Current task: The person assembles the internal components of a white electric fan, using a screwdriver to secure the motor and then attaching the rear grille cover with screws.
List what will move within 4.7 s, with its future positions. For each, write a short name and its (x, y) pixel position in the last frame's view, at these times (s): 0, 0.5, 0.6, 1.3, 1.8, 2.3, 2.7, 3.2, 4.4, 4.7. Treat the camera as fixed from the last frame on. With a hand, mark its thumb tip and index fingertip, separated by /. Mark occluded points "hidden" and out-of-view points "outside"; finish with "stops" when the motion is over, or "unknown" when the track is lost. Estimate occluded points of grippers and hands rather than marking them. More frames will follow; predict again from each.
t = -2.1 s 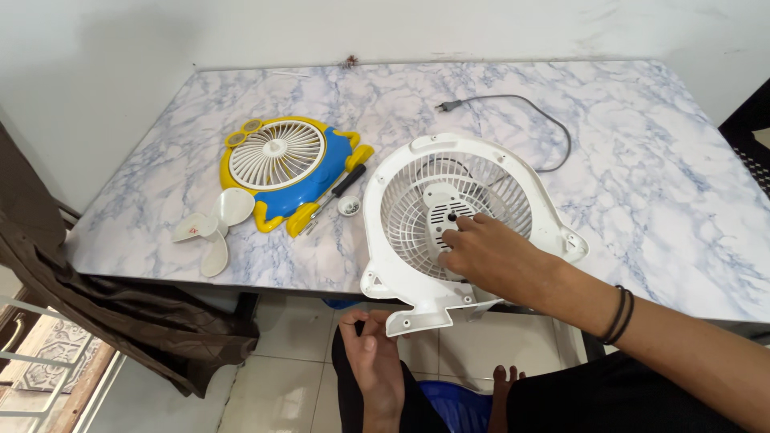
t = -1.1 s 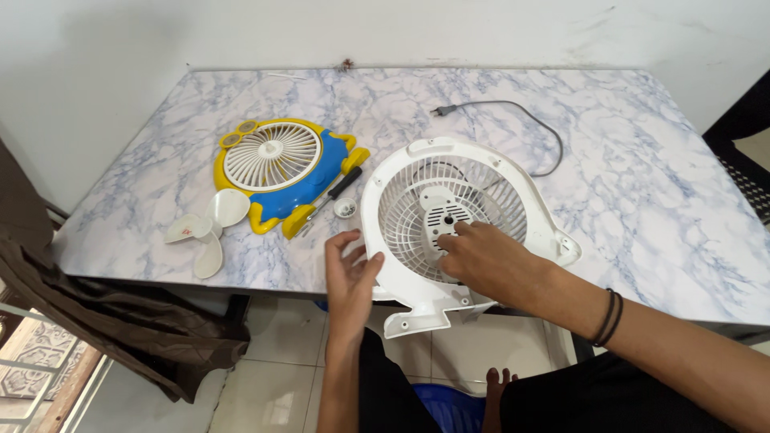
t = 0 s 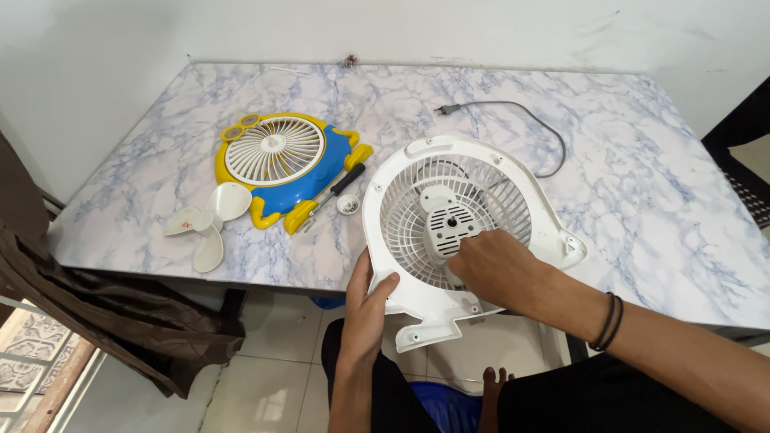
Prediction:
white fan housing with rear grille: (454, 224) (453, 226) (455, 226) (450, 227) (455, 232) (460, 240) (462, 240) (462, 242) (454, 227) (458, 226)
white slotted motor cover: (448, 218) (448, 218) (448, 218) (448, 218) (448, 218) (448, 218) (447, 222) (443, 215) (458, 203) (458, 206)
small black-handled screwdriver: hidden hidden hidden hidden (476, 240) (474, 249) (477, 264) (480, 263) (503, 223) (497, 231)
left hand: (394, 276)/(385, 240) (395, 277)/(385, 241) (396, 279)/(386, 242) (392, 281)/(382, 244) (387, 290)/(378, 253) (387, 298)/(375, 265) (387, 301)/(375, 263) (390, 302)/(377, 265) (384, 276)/(369, 248) (380, 246)/(367, 219)
right hand: (471, 270)/(478, 273) (473, 274)/(469, 272) (470, 274)/(473, 271) (463, 267)/(462, 266) (493, 247)/(483, 234) (486, 285)/(466, 220) (491, 295)/(457, 229) (485, 289)/(460, 219) (495, 249)/(469, 206) (489, 255)/(469, 217)

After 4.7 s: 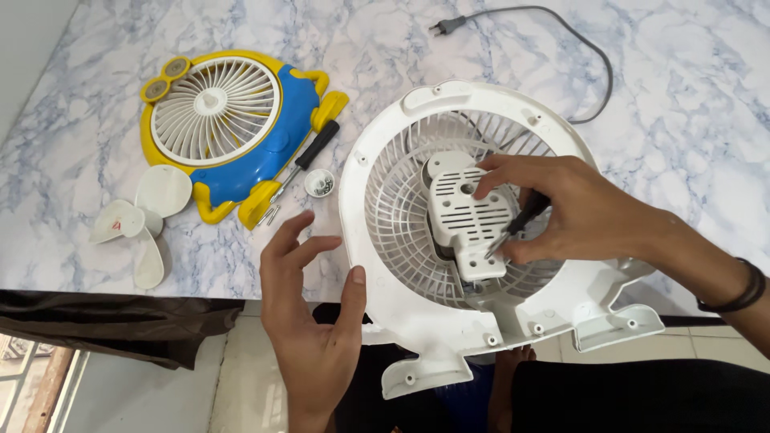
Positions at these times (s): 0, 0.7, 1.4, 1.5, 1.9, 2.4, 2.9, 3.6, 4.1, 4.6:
small black-handled screwdriver: (519, 223) (501, 249) (528, 241) (519, 248) (493, 273) hidden hidden hidden hidden hidden
left hand: (357, 271)/(334, 238) (452, 277)/(471, 182) (457, 278)/(475, 187) (451, 283)/(467, 196) (459, 283)/(468, 198) (460, 281)/(469, 198) (463, 282)/(472, 194) (453, 276)/(465, 196) (453, 277)/(466, 193) (457, 278)/(471, 193)
right hand: (507, 257)/(481, 201) (501, 278)/(469, 206) (550, 256)/(523, 235) (557, 257)/(525, 243) (531, 288)/(509, 272) (520, 294)/(492, 274) (504, 286)/(470, 264) (506, 287)/(479, 259) (531, 310)/(469, 289) (497, 296)/(516, 285)

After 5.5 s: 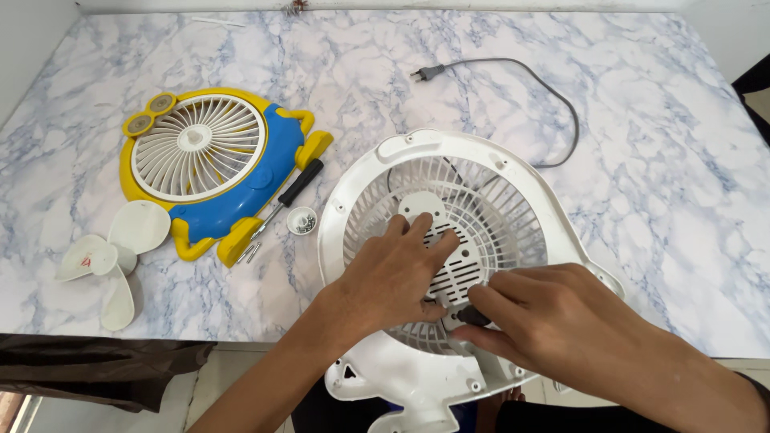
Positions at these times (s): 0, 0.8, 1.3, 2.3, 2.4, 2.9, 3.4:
right hand: (464, 338)/(494, 321) (450, 329)/(494, 314) (501, 362)/(452, 318) (504, 357)/(453, 311) (505, 357)/(453, 311) (518, 359)/(455, 317) (528, 352)/(459, 322)

